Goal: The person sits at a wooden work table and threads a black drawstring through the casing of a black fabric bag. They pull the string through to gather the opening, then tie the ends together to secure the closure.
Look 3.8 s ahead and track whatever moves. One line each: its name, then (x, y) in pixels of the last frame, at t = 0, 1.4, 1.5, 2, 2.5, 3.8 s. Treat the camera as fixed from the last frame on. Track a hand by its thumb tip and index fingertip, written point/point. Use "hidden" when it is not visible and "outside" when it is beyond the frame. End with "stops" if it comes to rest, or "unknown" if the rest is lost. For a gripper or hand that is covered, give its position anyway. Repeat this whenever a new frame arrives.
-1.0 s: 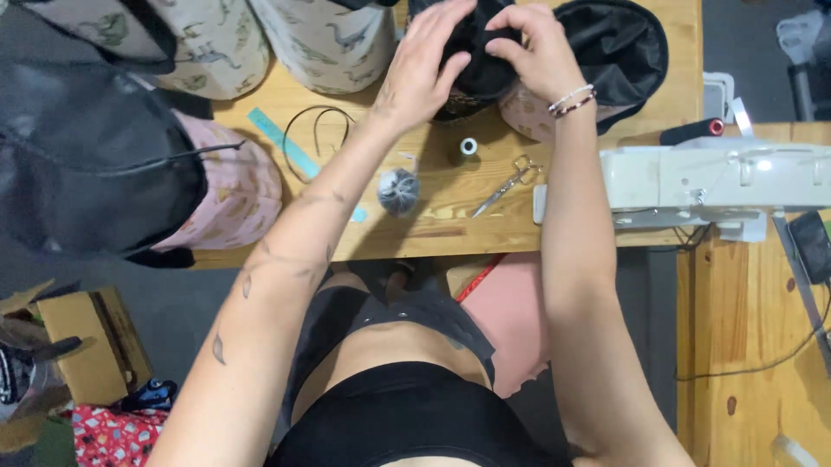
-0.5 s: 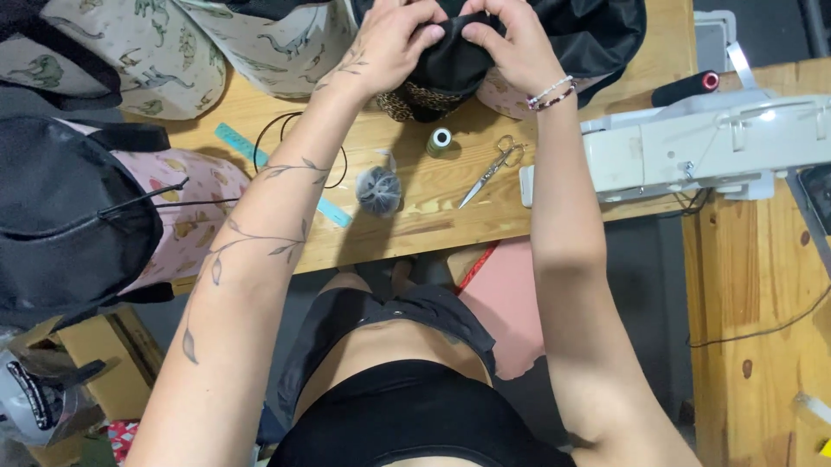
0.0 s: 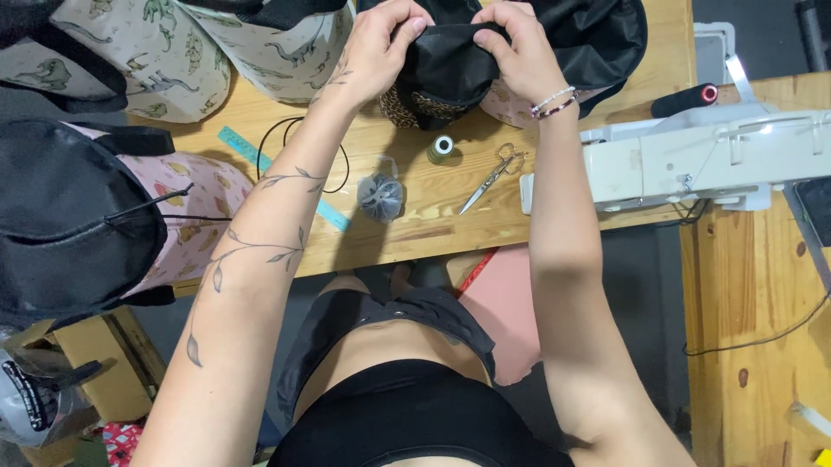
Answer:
large pink bag with black top: (104, 218) (40, 200) (37, 195) (63, 204) (56, 215) (121, 202)
leopard-print bag with black lining: (439, 78) (422, 55) stops
black drawstring of the pink bag: (175, 211) (134, 205) (136, 188) (196, 160) (306, 135) hidden
loose black cord: (296, 149) (296, 149) (296, 149) (296, 149) (317, 154) hidden
left hand: (419, 19)/(428, 28) (37, 267)/(41, 268) (23, 277)/(19, 275) outside outside outside
right hand: (479, 32)/(473, 27) (132, 213)/(133, 218) (138, 194)/(137, 201) (253, 139)/(264, 141) (321, 143)/(338, 115) (80, 257)/(70, 247)

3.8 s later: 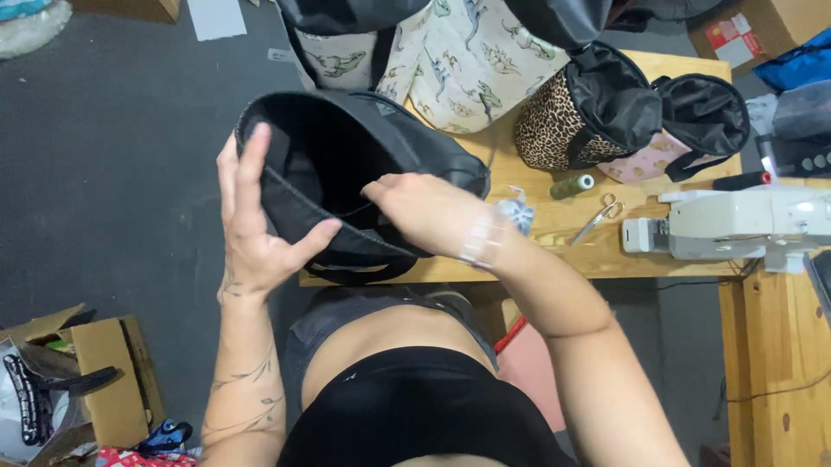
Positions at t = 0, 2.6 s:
right hand: (398, 209)/(378, 201) (679, 395)/(669, 389)

